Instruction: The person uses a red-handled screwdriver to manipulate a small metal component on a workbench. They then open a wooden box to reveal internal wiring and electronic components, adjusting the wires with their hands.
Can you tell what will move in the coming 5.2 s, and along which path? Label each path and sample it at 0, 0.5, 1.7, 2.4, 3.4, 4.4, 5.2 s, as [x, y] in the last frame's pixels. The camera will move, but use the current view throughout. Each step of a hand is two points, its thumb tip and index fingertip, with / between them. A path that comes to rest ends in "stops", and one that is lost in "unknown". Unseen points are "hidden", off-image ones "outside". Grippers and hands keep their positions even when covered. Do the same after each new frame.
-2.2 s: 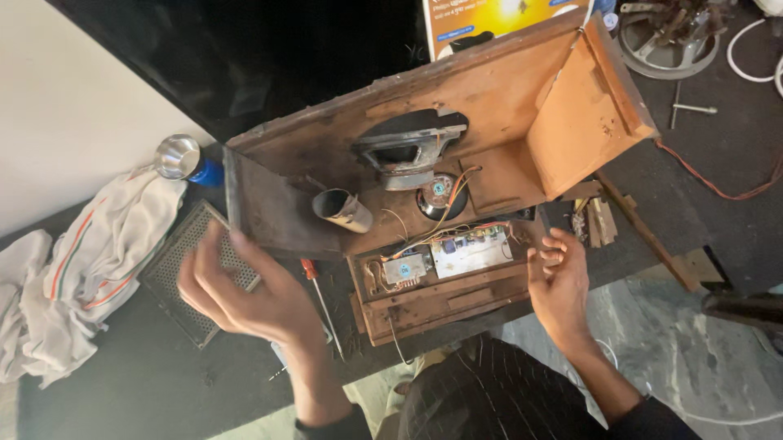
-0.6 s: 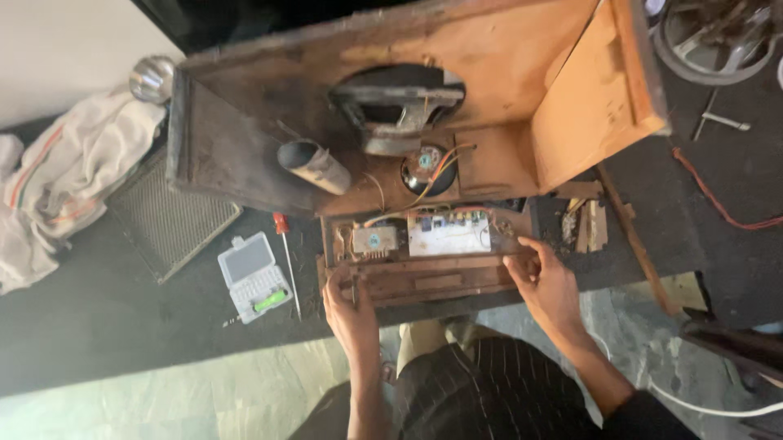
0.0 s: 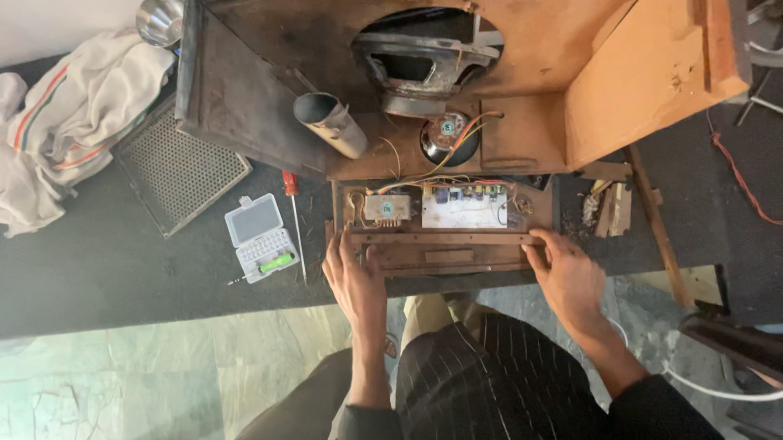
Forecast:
wooden amplifier panel with circuit board and transformer: [440, 211] [439, 217] [435, 219] [436, 218] [433, 230] [431, 234] [438, 231]
left hand: [370, 251]/[346, 228] [345, 246]/[338, 228] [328, 241]/[324, 219] [330, 246]/[319, 224] [328, 257]/[319, 240] [357, 273]/[333, 261] [405, 241]/[359, 234]
right hand: [526, 248]/[538, 230] [525, 258]/[534, 240] [550, 235]/[557, 217] [545, 242]/[558, 217] [544, 258]/[554, 231] [514, 260]/[532, 238] [509, 207]/[511, 199]

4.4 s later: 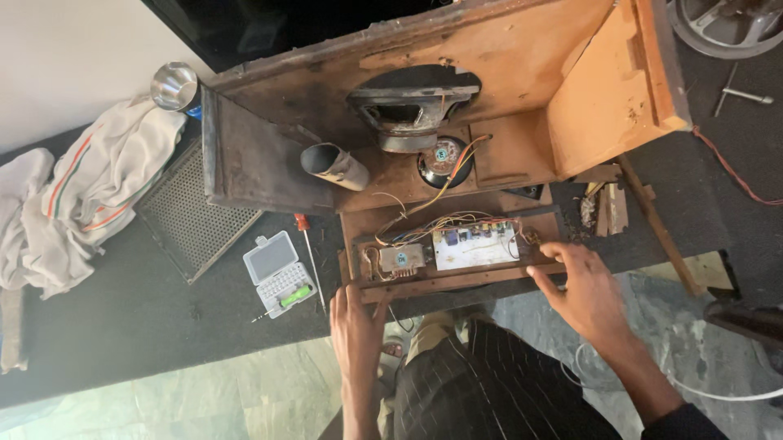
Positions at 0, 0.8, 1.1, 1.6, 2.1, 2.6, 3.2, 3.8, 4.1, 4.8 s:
left hand: [385, 298]/[361, 289] [427, 263]/[383, 261] [427, 262]/[383, 261] [429, 261]/[389, 263] [430, 262]/[389, 265] [429, 261]/[391, 268] [429, 260]/[378, 260] [427, 264]/[376, 261] [421, 261]/[375, 262] [394, 269]/[381, 246]
right hand: [533, 271]/[548, 247] [521, 221]/[522, 213] [520, 219]/[522, 211] [521, 220]/[521, 210] [503, 229]/[507, 210] [504, 227]/[505, 209] [476, 287]/[467, 264] [472, 285]/[465, 263] [470, 284]/[463, 263] [460, 284]/[460, 259]

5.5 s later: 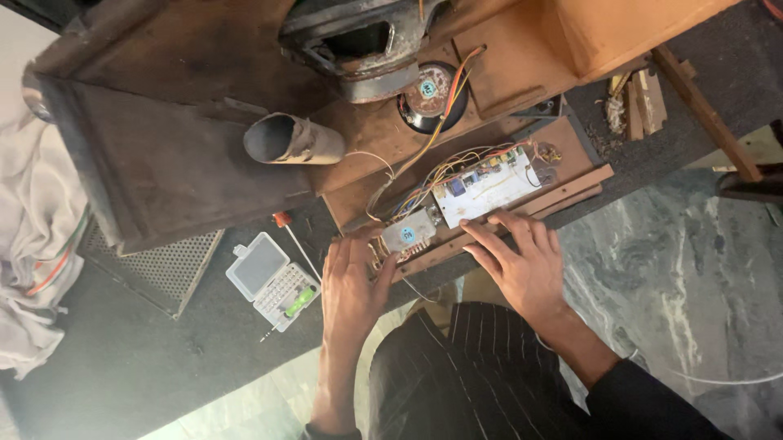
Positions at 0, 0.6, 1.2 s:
left hand: [393, 254]/[377, 229] [398, 292]/[358, 246] [393, 296]/[351, 226]

